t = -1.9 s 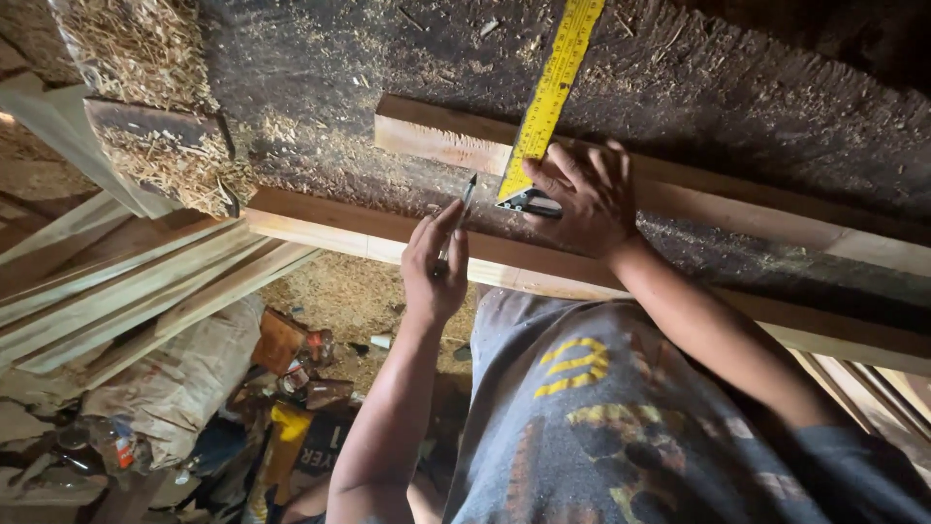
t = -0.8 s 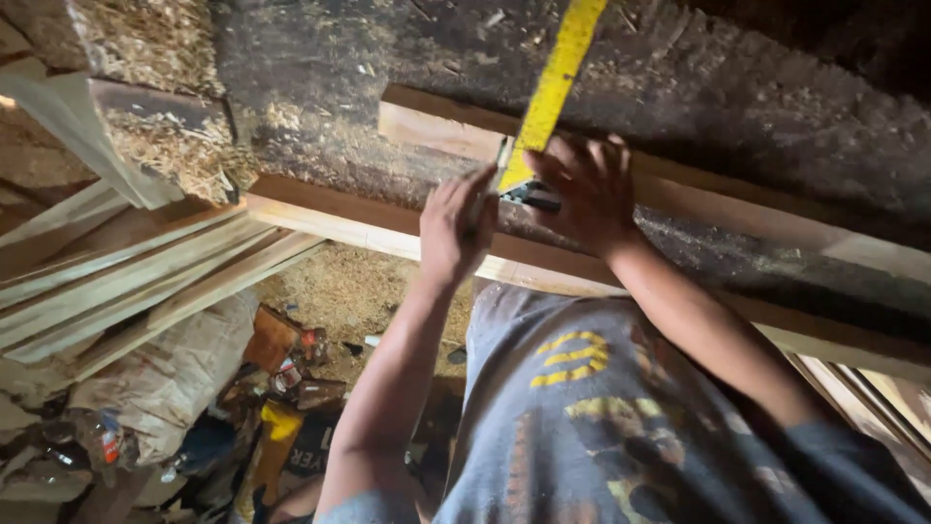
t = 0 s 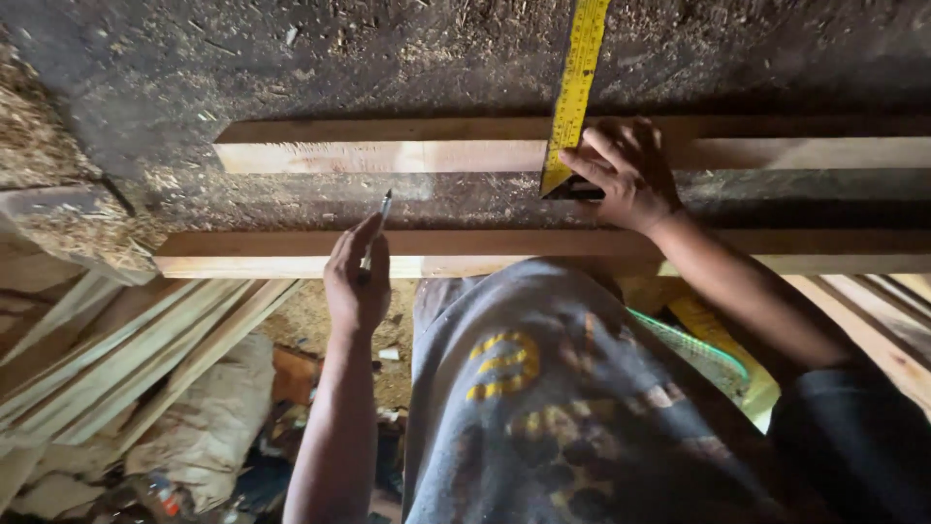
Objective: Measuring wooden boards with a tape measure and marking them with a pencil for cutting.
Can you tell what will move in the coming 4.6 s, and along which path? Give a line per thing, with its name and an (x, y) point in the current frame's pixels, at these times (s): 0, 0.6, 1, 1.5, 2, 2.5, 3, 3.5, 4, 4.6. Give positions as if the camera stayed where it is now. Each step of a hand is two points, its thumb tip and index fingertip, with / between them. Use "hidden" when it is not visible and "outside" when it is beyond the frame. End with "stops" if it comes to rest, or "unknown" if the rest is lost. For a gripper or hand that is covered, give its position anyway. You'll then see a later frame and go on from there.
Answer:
yellow try square with black handle: (569, 116) (488, 118) (487, 116) (485, 118) (489, 110) (482, 118) (506, 118) (580, 121) (563, 121) (564, 122)
marking pen: (377, 226) (372, 225) (372, 225) (393, 217) (448, 190) (445, 225) (437, 237) (431, 233) (436, 226) (456, 217)
left hand: (378, 240)/(380, 216) (377, 237)/(375, 214) (379, 235)/(377, 212) (404, 227)/(400, 201) (458, 198)/(453, 172) (455, 228)/(456, 203) (446, 245)/(450, 221) (438, 242)/(441, 218) (439, 237)/(441, 214) (460, 229)/(464, 208)
right hand: (568, 197)/(555, 155) (503, 195)/(482, 151) (495, 200)/(479, 153) (496, 198)/(481, 156) (506, 204)/(480, 158) (494, 201)/(475, 165) (526, 193)/(508, 156) (583, 194)/(567, 152) (567, 212)/(562, 154) (571, 209)/(561, 156)

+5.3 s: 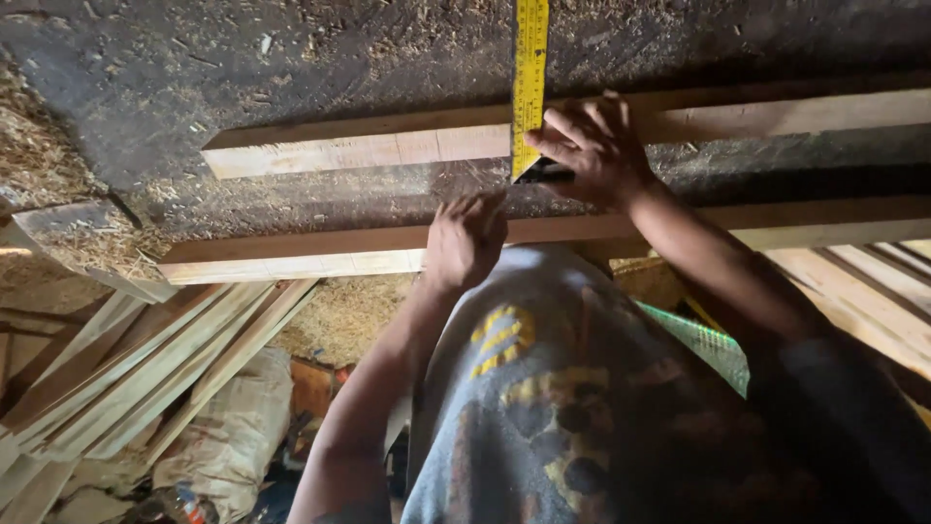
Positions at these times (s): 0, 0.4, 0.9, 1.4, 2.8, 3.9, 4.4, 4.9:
yellow try square with black handle: (528, 102) (528, 112) (508, 80) (548, 261) (794, 53) (751, 43) stops
marking pen: (496, 211) (498, 198) hidden hidden (707, 165) (664, 187) (713, 115) (716, 126)
long wooden board: (676, 116) (676, 116) (709, 113) (676, 70) (482, 129) stops
left hand: (500, 212)/(506, 193) (508, 207)/(510, 186) (521, 172)/(510, 169) (580, 325)/(580, 313) (722, 161)/(707, 154) (664, 178)/(667, 165) (722, 112)/(721, 87) (718, 123)/(726, 90)
right hand: (539, 186)/(529, 135) (547, 195)/(529, 147) (682, 330)/(679, 271) (891, 98)/(920, 96) (799, 126)/(797, 92) (753, 132)/(741, 88) (741, 138)/(743, 99) (747, 134)/(748, 96)

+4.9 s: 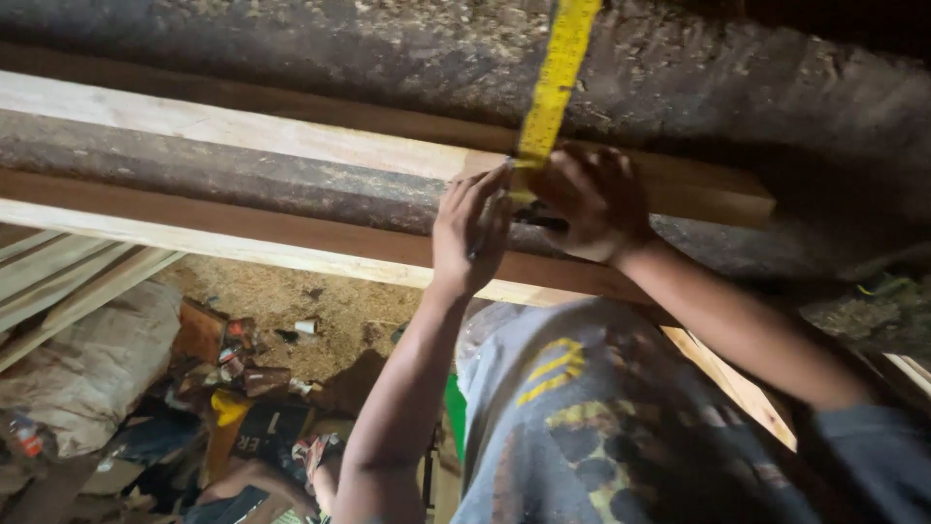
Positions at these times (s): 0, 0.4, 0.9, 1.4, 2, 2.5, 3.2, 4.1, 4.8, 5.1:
yellow try square with black handle: (543, 124) (647, 149) (626, 145) (632, 147) (635, 149) (639, 149) (633, 152) (687, 157) (671, 157) (674, 159)
marking pen: (492, 207) (469, 264) (490, 267) (492, 264) (514, 257) (528, 254) (582, 231) (527, 259) (537, 258) (555, 253)
left hand: (499, 203)/(504, 172) (473, 258)/(482, 238) (495, 260)/(504, 238) (498, 257)/(510, 236) (522, 254)/(530, 231) (536, 248)/(545, 224) (584, 244)/(594, 216) (535, 262)/(538, 239) (544, 260)/(549, 237) (565, 255)/(571, 232)
right hand: (538, 221)/(530, 183) (619, 236)/(625, 187) (620, 223)/(614, 182) (627, 228)/(619, 187) (625, 230)/(618, 186) (631, 224)/(620, 188) (626, 228)/(624, 195) (665, 241)/(673, 200) (658, 245)/(660, 196) (662, 238)/(661, 200)

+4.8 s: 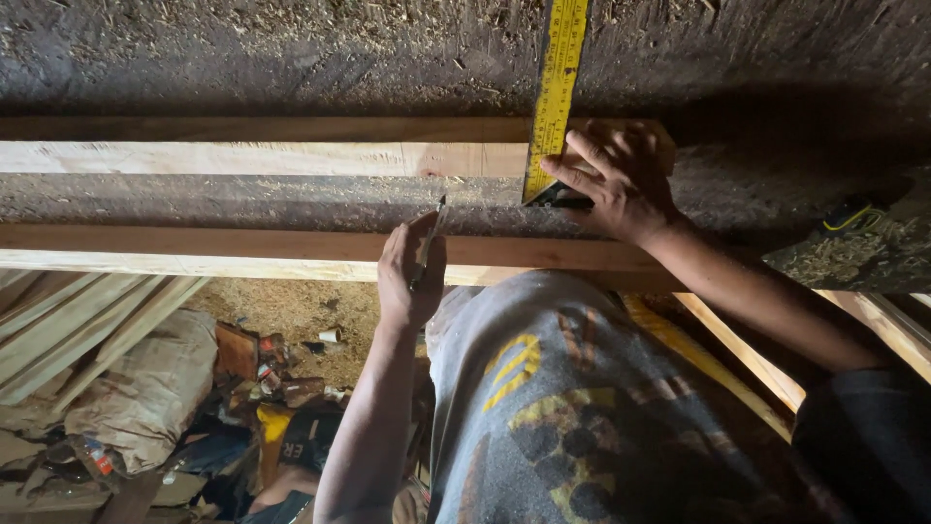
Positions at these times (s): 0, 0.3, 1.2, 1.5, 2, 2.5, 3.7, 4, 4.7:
yellow try square with black handle: (550, 121) (551, 122) (547, 125) (556, 134) (562, 237) (549, 139) (598, 141) (597, 140) (586, 137)
marking pen: (429, 237) (445, 231) (512, 228) hidden hidden hidden (570, 106) (574, 104) (548, 103)
left hand: (438, 238)/(436, 216) (457, 231)/(456, 208) (516, 229)/(522, 207) (485, 268)/(494, 265) (517, 304)/(522, 278) (492, 82)/(513, 72) (564, 113)/(576, 97) (562, 118)/(576, 98) (539, 105)/(553, 90)
right hand: (561, 209)/(542, 161) (565, 202)/(540, 164) (562, 209)/(560, 168) (552, 232)/(577, 194) (514, 258)/(530, 277) (507, 262)/(491, 271) (607, 155)/(604, 169) (609, 155)/(604, 171) (598, 153)/(595, 172)

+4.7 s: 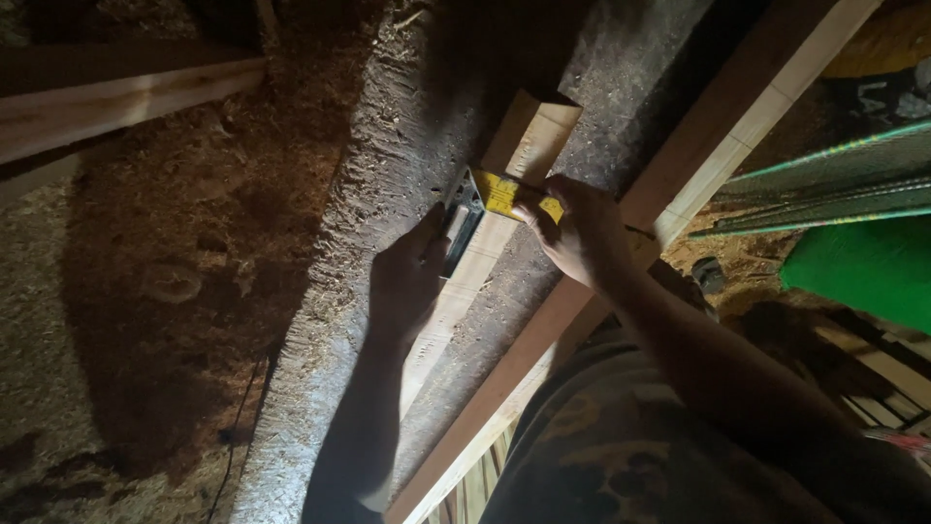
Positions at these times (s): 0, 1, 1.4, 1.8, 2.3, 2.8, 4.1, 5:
yellow try square with black handle: (498, 194) (499, 202) (503, 192) outside outside outside stops
marking pen: (444, 226) (513, 130) hidden hidden hidden (710, 471) (625, 285) (550, 361)
long wooden board: (419, 357) (419, 357) (419, 357) (419, 357) (419, 357) (381, 473) (413, 430) (409, 423)
left hand: (439, 239)/(438, 212) (532, 136)/(516, 155) (397, 155)/(395, 203) (331, 429)/(340, 425) (656, 451)/(651, 448) (718, 454)/(702, 447) (638, 287)/(619, 274) (540, 358)/(528, 352)
right hand: (512, 200)/(535, 201) (517, 208)/(550, 163) (520, 202)/(546, 182) (662, 8)/(665, 13) outside (561, 128)/(504, 116) (623, 129)/(594, 116) (619, 114)/(579, 99)

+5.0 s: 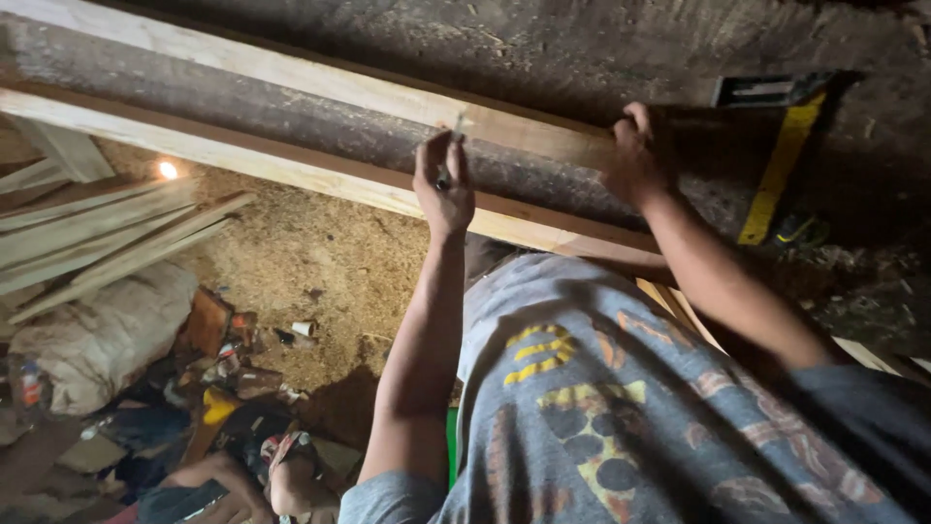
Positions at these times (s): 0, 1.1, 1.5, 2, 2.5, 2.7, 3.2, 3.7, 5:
marking pen: (451, 153) hidden hidden hidden hidden hidden outside (42, 33) (22, 192)
long wooden board: (269, 65) (313, 65) (323, 53) (370, 54) (395, 53) (402, 61) (365, 68) (353, 73) (348, 89)
left hand: (454, 142)/(453, 133) (390, 288)/(386, 283) (408, 351)/(412, 350) (408, 351)/(409, 343) (314, 294)/(323, 289) (169, 223)/(185, 215) outside (38, 27)/(41, 21) (17, 181)/(15, 176)
right hand: (610, 168)/(616, 136) (593, 173)/(607, 122) (574, 174)/(583, 102) (641, 169)/(652, 128) (591, 169)/(608, 111) (463, 138)/(476, 80) (365, 98)/(373, 59) (352, 97)/(356, 64) (295, 139)/(292, 79)

